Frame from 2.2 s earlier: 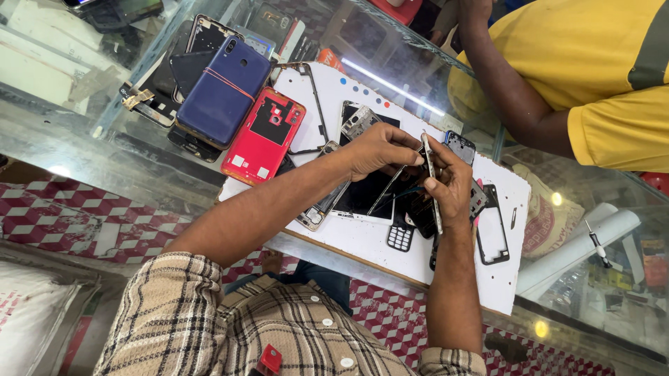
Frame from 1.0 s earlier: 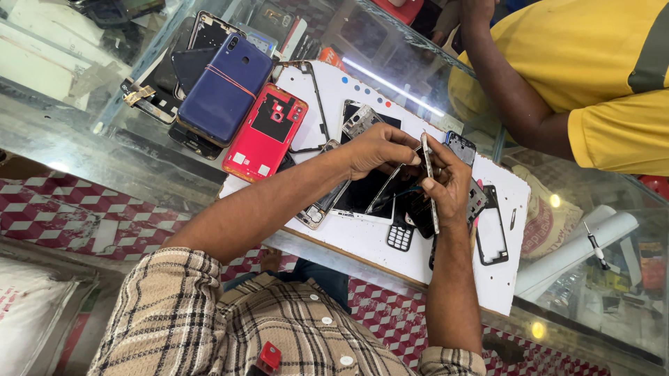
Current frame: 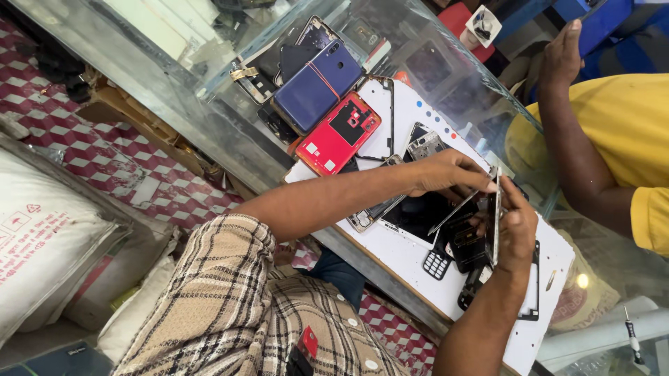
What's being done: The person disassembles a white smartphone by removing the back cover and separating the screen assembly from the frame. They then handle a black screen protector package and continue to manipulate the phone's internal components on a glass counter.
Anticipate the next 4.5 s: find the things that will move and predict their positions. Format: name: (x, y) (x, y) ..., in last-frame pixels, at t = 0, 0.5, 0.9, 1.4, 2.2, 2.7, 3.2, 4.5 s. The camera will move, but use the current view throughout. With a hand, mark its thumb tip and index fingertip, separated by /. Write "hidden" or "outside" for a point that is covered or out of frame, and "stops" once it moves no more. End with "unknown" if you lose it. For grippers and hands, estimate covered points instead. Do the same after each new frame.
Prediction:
white smartphone body: (495, 216) (515, 194) (498, 196) (501, 203) (511, 206) (516, 210) (513, 210) (497, 221)
phone screen assembly with orange flex cable: (455, 211) (461, 203) (441, 203) (438, 212) (437, 214) (440, 214) (441, 214) (440, 227)
left hand: (489, 188)/(489, 187) (485, 158)/(485, 184) (472, 183)/(470, 197) (463, 184)/(464, 194) (463, 189)/(462, 201) (467, 192)/(454, 203) (466, 195)/(452, 204) (464, 203)/(462, 214)
right hand: (513, 216)/(499, 176) (508, 202)/(527, 190) (505, 202)/(515, 202) (513, 200)/(518, 207) (520, 202)/(527, 207) (524, 207)/(530, 218) (525, 209)/(526, 217) (476, 198)/(504, 189)

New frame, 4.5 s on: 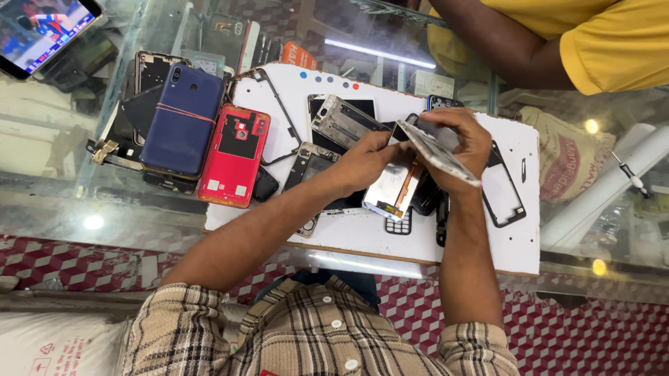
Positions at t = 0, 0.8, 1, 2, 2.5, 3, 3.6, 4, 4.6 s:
white smartphone body: (437, 153) (456, 100) (446, 110) (440, 132) (443, 133) (442, 131) stops
phone screen assembly with orange flex cable: (395, 180) (406, 168) (396, 172) (384, 174) stops
left hand: (406, 145)/(412, 155) (407, 148)/(414, 153) (402, 153)/(406, 155) (392, 123)/(398, 147) (394, 123)/(403, 148) stops
right hand: (407, 139)/(429, 116) (417, 110)/(432, 101) (401, 121)/(416, 107) (405, 126)/(417, 121) stops

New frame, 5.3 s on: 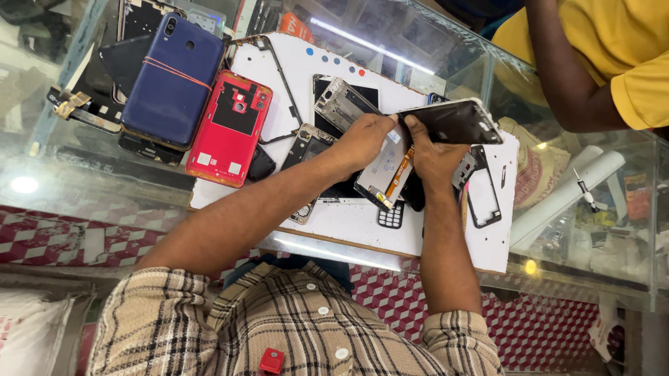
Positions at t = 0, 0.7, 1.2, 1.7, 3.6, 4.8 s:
white smartphone body: (450, 122) (469, 128) (448, 142) (468, 133) (452, 113) (437, 119)
phone screen assembly with orange flex cable: (386, 167) (408, 164) (404, 190) (397, 173) (388, 149) (384, 175)
left hand: (393, 118)/(397, 143) (392, 136)/(393, 99) (395, 184)/(425, 103) (393, 106)/(420, 107) (383, 107)/(380, 71) (410, 126)/(412, 110)
right hand: (411, 116)/(422, 115) (436, 124)/(442, 117) (415, 144)/(428, 128) (434, 128)/(452, 118) (425, 120)/(436, 108) (434, 143)/(444, 97)

